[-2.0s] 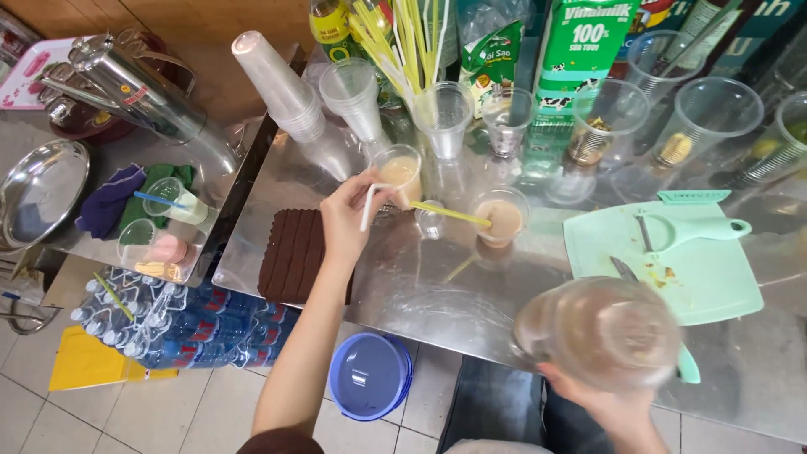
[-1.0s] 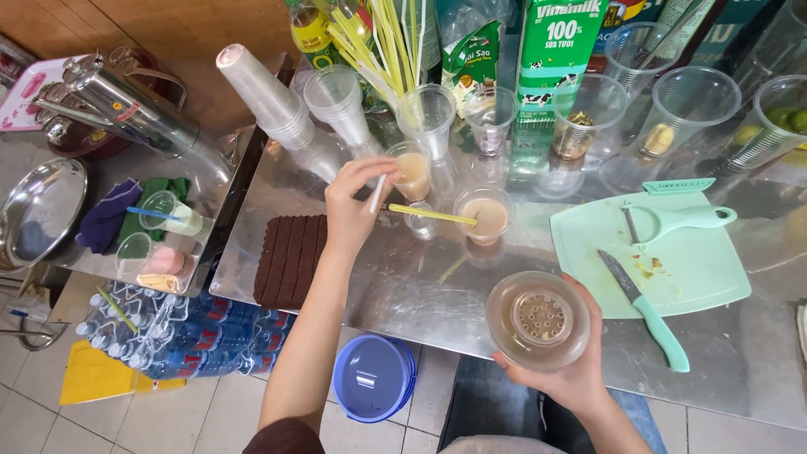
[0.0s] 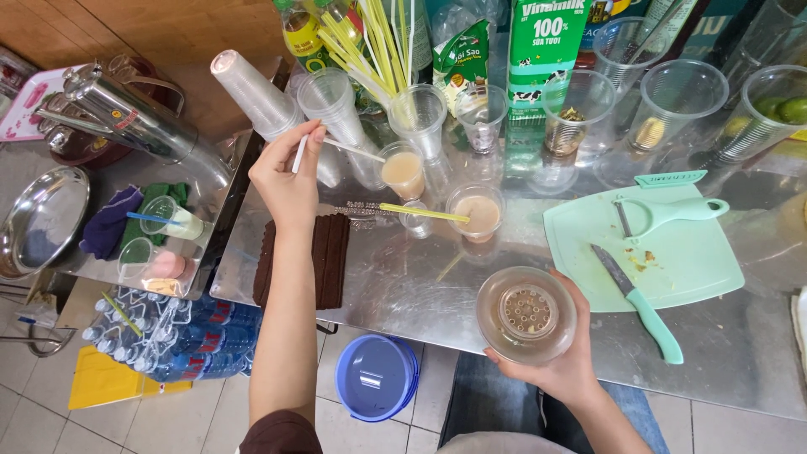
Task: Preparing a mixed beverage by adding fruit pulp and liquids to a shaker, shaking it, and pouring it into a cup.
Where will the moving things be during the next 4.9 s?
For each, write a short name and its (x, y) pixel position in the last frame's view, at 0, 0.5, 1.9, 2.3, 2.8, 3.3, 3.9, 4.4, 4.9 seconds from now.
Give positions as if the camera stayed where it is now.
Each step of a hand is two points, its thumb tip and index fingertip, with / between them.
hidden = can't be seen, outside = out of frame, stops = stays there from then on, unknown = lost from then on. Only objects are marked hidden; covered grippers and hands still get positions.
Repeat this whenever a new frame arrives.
clear plastic cocktail shaker: (526, 315) (524, 313) (522, 312) (520, 313) (519, 312) (520, 312) (525, 309) (576, 197) (584, 172)
white bendy straw: (335, 144) (315, 136) (417, 145) stops
yellow straw: (424, 212) (424, 212) (426, 206) (421, 181) (403, 178) (384, 172) (337, 94) (384, 123) (384, 123)
left hand: (321, 133)/(317, 125) (274, 125)/(274, 120) (411, 212)/(414, 194) (395, 177)/(397, 165) (371, 170)/(374, 156) (340, 155)/(342, 152) (312, 91)/(313, 85) (385, 114)/(339, 80) (400, 266)/(389, 252)
right hand: (493, 360)/(559, 278) (491, 359)/(558, 277) (490, 357)/(555, 275) (490, 357)/(554, 276) (490, 356)/(552, 278) (490, 355)/(550, 275) (496, 353)/(560, 271) (567, 254)/(591, 149) (575, 224)/(537, 146)

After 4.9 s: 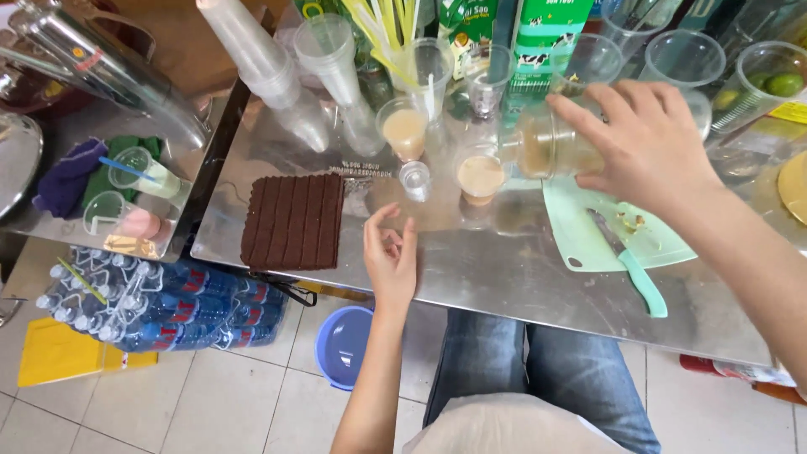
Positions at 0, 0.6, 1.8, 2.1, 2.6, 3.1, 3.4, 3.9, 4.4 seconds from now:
clear plastic cocktail shaker: (599, 130) (605, 122) (619, 110) (621, 109) (619, 108) (625, 106) (625, 105) (630, 95) (566, 134)
small plastic cup of beige drink: (403, 130) (403, 130) (380, 129) (395, 179) (440, 218) stops
left hand: (408, 222)/(396, 208) (416, 152)/(358, 123) (409, 131)/(332, 106) (425, 183)/(344, 144) (470, 235)/(407, 190) (472, 249)/(407, 198) (451, 256)/(407, 222) (450, 255)/(413, 227) (449, 253)/(413, 225)
right hand: (582, 184)/(556, 101) (593, 162)/(552, 97) (606, 152)/(559, 86) (606, 155)/(556, 87) (605, 164)/(555, 88) (607, 161)/(557, 87) (609, 158)/(556, 89) (614, 145)/(558, 81) (569, 191)/(541, 90)

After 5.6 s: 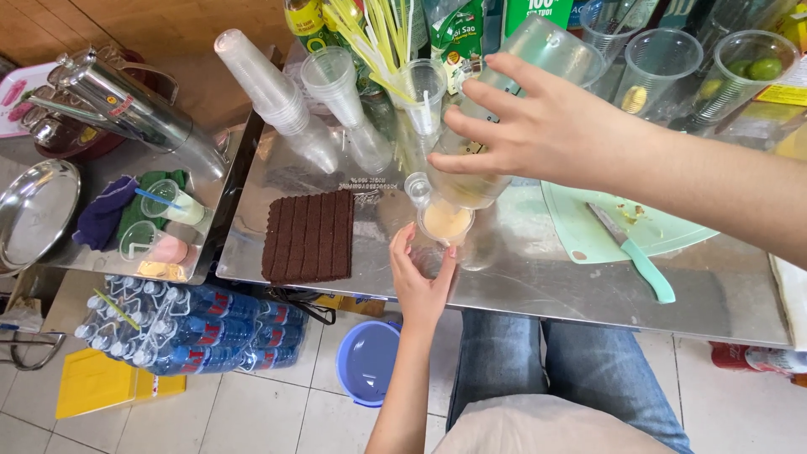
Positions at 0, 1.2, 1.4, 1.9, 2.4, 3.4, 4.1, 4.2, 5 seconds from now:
clear plastic cocktail shaker: (507, 120) (469, 122) (468, 123) (471, 108) (477, 98) (538, 87) (523, 75) (523, 73) (516, 73)
right hand: (504, 136)/(438, 156) (480, 148)/(411, 180) (486, 151)/(411, 182) (486, 140)/(411, 174) (493, 132)/(412, 169) (544, 109)/(472, 128) (538, 87)/(462, 121) (535, 83)/(461, 118) (526, 90)/(456, 120)

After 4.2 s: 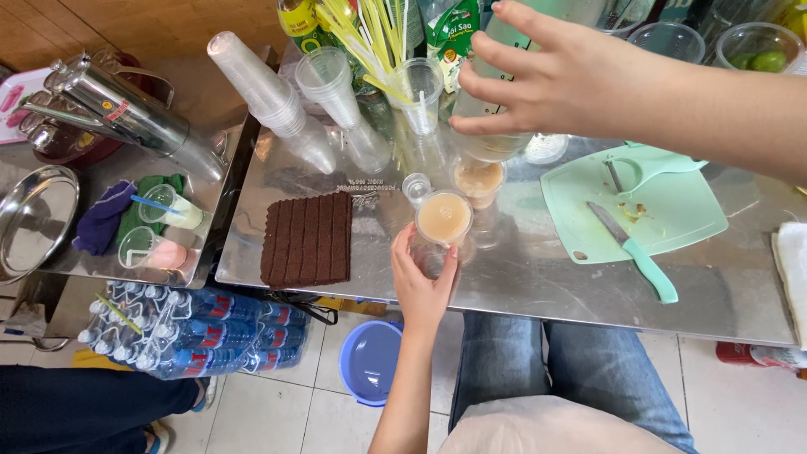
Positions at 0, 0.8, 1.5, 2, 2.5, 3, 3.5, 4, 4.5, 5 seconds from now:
clear plastic cocktail shaker: (518, 71) (511, 72) (511, 69) (518, 68) (524, 74) (526, 71) (529, 68) (527, 68) (556, 82) (576, 98)
right hand: (532, 81)/(456, 118) (522, 88)/(451, 121) (511, 91)/(453, 117) (523, 84)/(457, 111) (543, 90)/(464, 116) (544, 79)/(471, 105) (554, 76)/(470, 100) (547, 72)/(472, 98) (589, 105)/(508, 63) (571, 165)/(582, 47)

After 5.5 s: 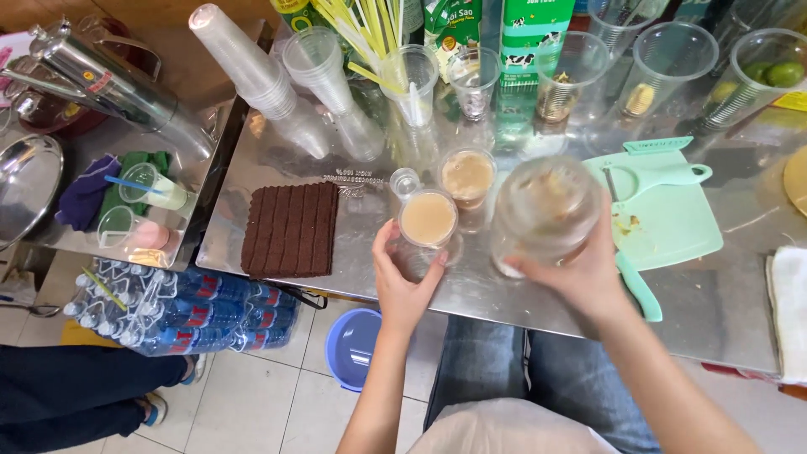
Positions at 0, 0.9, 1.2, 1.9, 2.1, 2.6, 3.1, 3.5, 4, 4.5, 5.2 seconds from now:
clear plastic cocktail shaker: (545, 217) (533, 229) stops
yellow straw: (377, 79) (377, 79) (377, 79) (377, 79) (377, 79) (377, 79) (377, 79) (377, 79) (377, 79) (378, 78) (211, 53)
small plastic cup of beige drink: (427, 221) (427, 218) (427, 219) (408, 208) (387, 193) (332, 158) (304, 141) (301, 136) (301, 135) (309, 135) (309, 135)
left hand: (445, 257)/(390, 223) (460, 237)/(385, 184) (457, 231)/(384, 185) (439, 217)/(359, 174) (419, 201)/(335, 159) (364, 163)/(277, 131) (336, 142)/(257, 115) (331, 132)/(260, 112) (336, 135)/(262, 112) (376, 84)/(359, 64) (155, 30)/(142, 17)
right hand: (513, 264)/(575, 174) (589, 310)/(691, 246) (694, 306)/(766, 263) (731, 291)/(779, 261) (730, 290)/(771, 263) (731, 288)/(783, 254) (729, 286)/(772, 259) (728, 283)/(766, 260) (727, 285)/(760, 261) (730, 288)/(761, 264) (730, 290)/(753, 267)

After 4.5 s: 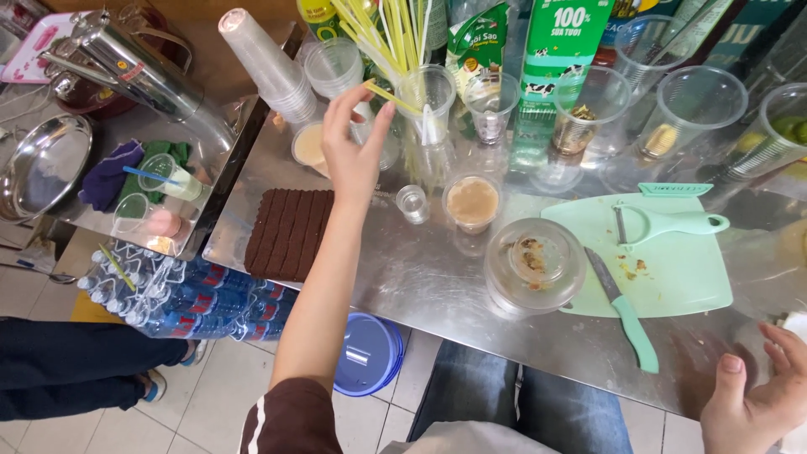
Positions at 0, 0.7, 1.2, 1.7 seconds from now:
yellow straw: (392, 98) (226, 69) (284, 120) (314, 145)
left hand: (388, 106)/(374, 85) (170, 47)/(160, 33) (265, 101)/(265, 100) (346, 166)/(276, 111)
right hand: (734, 352)/(771, 330) (734, 353)/(762, 331) (728, 345)/(756, 325) (727, 343)/(754, 327)

